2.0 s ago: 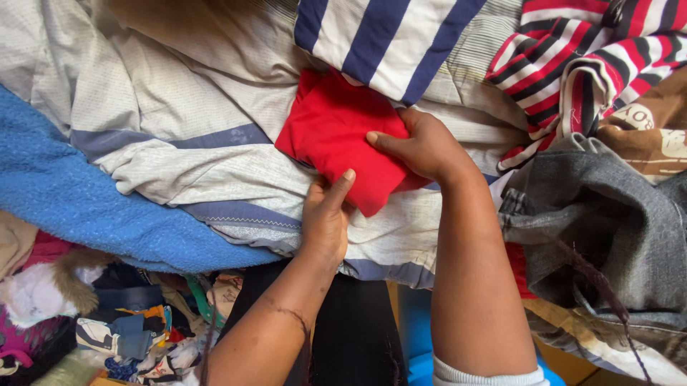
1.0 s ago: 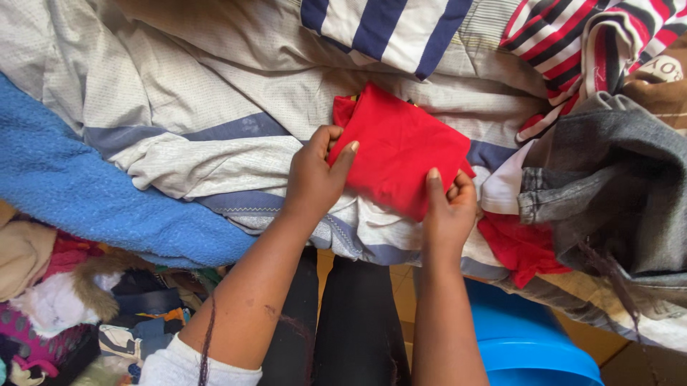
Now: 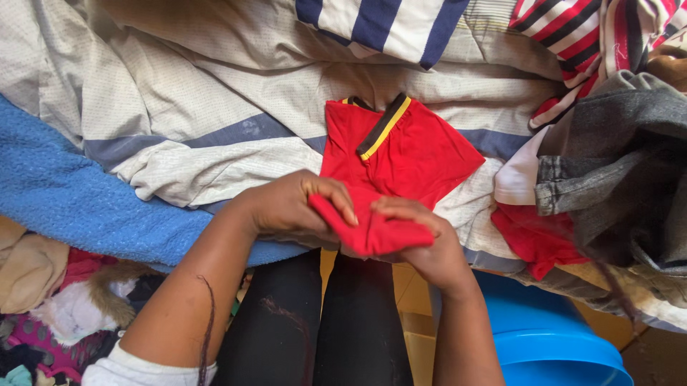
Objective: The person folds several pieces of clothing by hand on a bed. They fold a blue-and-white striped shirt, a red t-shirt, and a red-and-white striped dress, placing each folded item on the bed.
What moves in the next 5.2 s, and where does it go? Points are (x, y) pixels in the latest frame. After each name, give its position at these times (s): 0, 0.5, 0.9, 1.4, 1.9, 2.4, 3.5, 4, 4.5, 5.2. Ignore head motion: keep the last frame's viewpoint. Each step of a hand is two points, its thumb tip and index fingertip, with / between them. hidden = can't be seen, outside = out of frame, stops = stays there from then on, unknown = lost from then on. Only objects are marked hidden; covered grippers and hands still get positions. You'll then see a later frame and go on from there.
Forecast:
red t-shirt: (397, 172) (405, 175) (394, 170) (386, 164) (396, 157) (397, 152) (395, 158) (404, 171) (426, 36) outside
left hand: (330, 239)/(353, 223) (387, 159)/(360, 150) (351, 176)/(343, 173) (340, 163)/(335, 155) (357, 144)/(352, 130) (354, 131)/(336, 104) (377, 150)/(367, 137) (360, 181)/(369, 151) (355, 35)/outside outside
right hand: (383, 245)/(379, 216) (398, 249)/(379, 226) (405, 244)/(390, 225) (412, 167)/(411, 157) (431, 168)/(429, 160) (438, 160)/(465, 145) (444, 170)/(437, 170) (448, 200)/(440, 162) (509, 71)/(494, 33) outside

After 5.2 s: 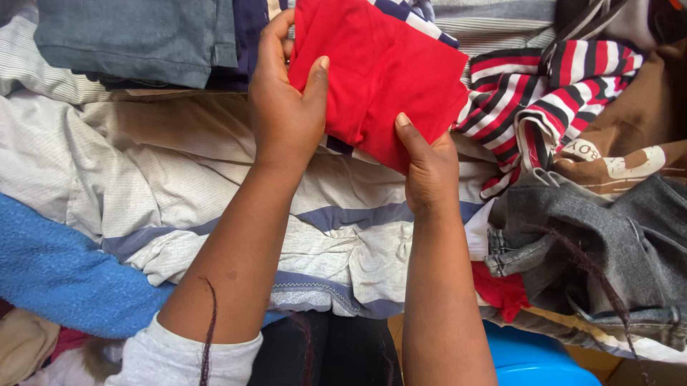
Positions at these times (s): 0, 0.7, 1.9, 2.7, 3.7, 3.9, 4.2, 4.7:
red t-shirt: (376, 84) (389, 90) (377, 108) stops
red, white and black striped dress: (539, 99) (539, 99) (448, 367) outside outside outside outside hidden
left hand: (324, 65)/(294, 18) (385, 87)/(387, 25) outside outside outside outside outside unknown
right hand: (404, 121)/(409, 97) (448, 107)/(475, 77) outside outside unknown

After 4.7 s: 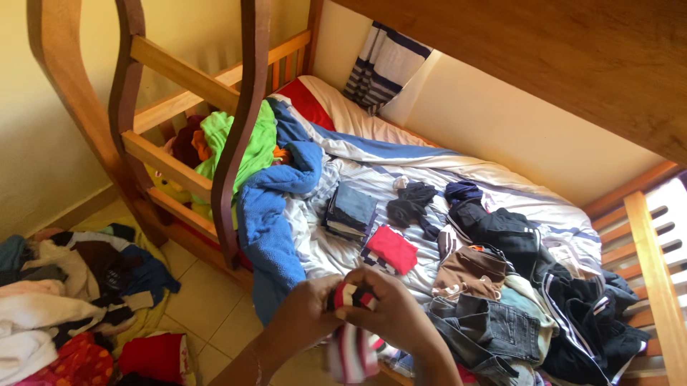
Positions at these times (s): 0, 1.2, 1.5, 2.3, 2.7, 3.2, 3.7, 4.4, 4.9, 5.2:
red, white and black striped dress: (352, 332) (324, 304) (314, 293) (334, 237) (346, 223) (332, 249) (362, 214) (339, 226) (326, 273) (332, 265)
left hand: (351, 315)/(353, 297) (328, 252)/(328, 254) (339, 265)/(342, 258) (263, 181)/(273, 175) (255, 172)/(260, 168) (281, 107)/(294, 104) (292, 124)/(295, 123) (260, 231)/(270, 223) (246, 297)/(254, 290) (288, 287)/(297, 282)
right hand: (342, 313)/(347, 291) (358, 292)/(356, 276) (338, 299)/(343, 277) (440, 214)/(441, 211) (464, 189)/(459, 193) (521, 200)/(497, 207) (480, 171)/(475, 177) (379, 305)/(383, 295) (334, 363)/(337, 361) (350, 322)/(358, 321)

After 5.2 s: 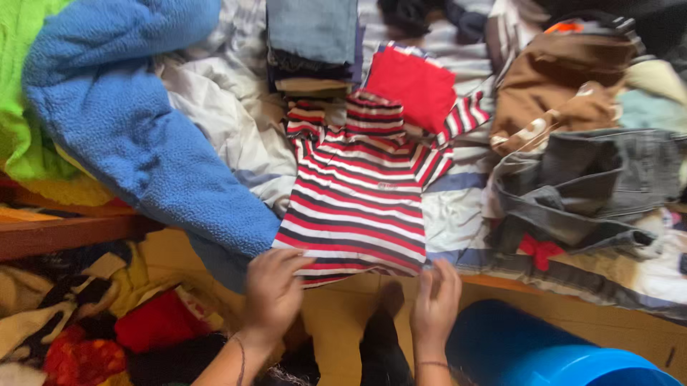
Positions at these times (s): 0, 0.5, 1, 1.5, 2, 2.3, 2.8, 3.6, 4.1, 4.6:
red, white and black striped dress: (360, 198) (361, 163) (364, 161) (367, 159) (377, 147) (369, 160) (389, 134) (393, 133) (385, 139) (383, 132)
left hand: (295, 275)/(307, 260) (359, 184)/(339, 156) (346, 167)/(318, 145) (342, 124)/(327, 105) (352, 110)/(342, 107) (364, 116)/(358, 119) (377, 88)/(376, 82) (381, 192)/(383, 166) (342, 185)/(326, 158) (320, 82)/(323, 95)
right hand: (423, 272)/(435, 260) (379, 176)/(377, 162) (406, 168)/(409, 158) (397, 143)/(412, 141) (436, 138)/(436, 143) (393, 140)/(406, 142) (447, 127)/(448, 131) (383, 179)/(404, 165) (387, 202)/(403, 187) (336, 162)/(346, 145)

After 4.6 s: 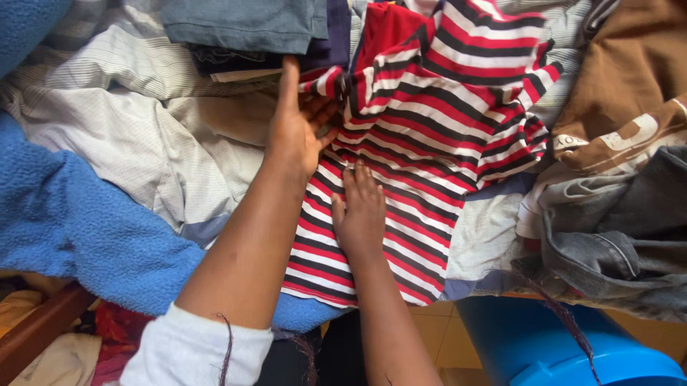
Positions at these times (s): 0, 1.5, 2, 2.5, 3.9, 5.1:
red, white and black striped dress: (403, 161) (362, 149) (352, 173) (363, 167) (407, 136) (399, 132)
left hand: (295, 78)/(308, 84) (247, 177)/(239, 113) (246, 180)/(237, 152) (294, 178)/(281, 157) (336, 206)/(332, 189) (338, 210)/(331, 199)
right hand: (334, 195)/(348, 166) (263, 154)/(273, 143) (303, 132)/(323, 126) (301, 143)/(304, 143) (363, 143)/(355, 139) (395, 44)/(389, 34)

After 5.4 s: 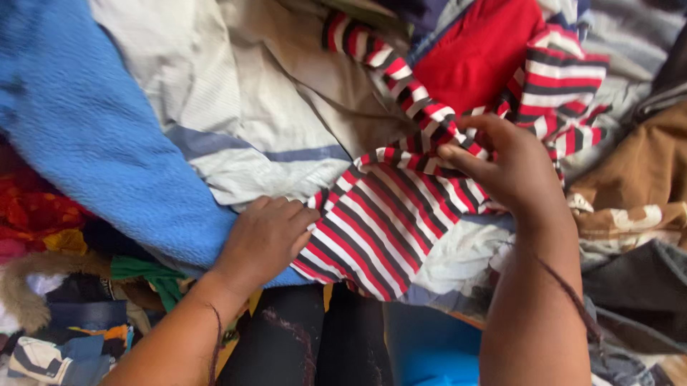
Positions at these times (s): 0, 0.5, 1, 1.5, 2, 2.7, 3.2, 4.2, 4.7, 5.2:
red, white and black striped dress: (424, 193) (439, 187) (418, 183) (432, 187) (424, 178) (415, 167) (418, 170) (459, 191) (432, 179) (427, 184)
left hand: (311, 235)/(315, 216) (307, 238)/(316, 201) (317, 250)/(317, 226) (320, 247)/(316, 229) (323, 252)/(318, 239) (327, 259)/(328, 248) (342, 260)/(336, 241) (445, 170)/(443, 165) (408, 179)/(395, 168) (394, 272)/(401, 250)
right hand: (451, 151)/(462, 123) (527, 204)/(523, 185) (466, 149)/(478, 158) (552, 52)/(555, 58) (546, 56)/(543, 61) (523, 37)/(533, 37) (551, 101)/(561, 96) (541, 202)/(545, 188) (491, 176)/(539, 158) (571, 171)/(564, 182)

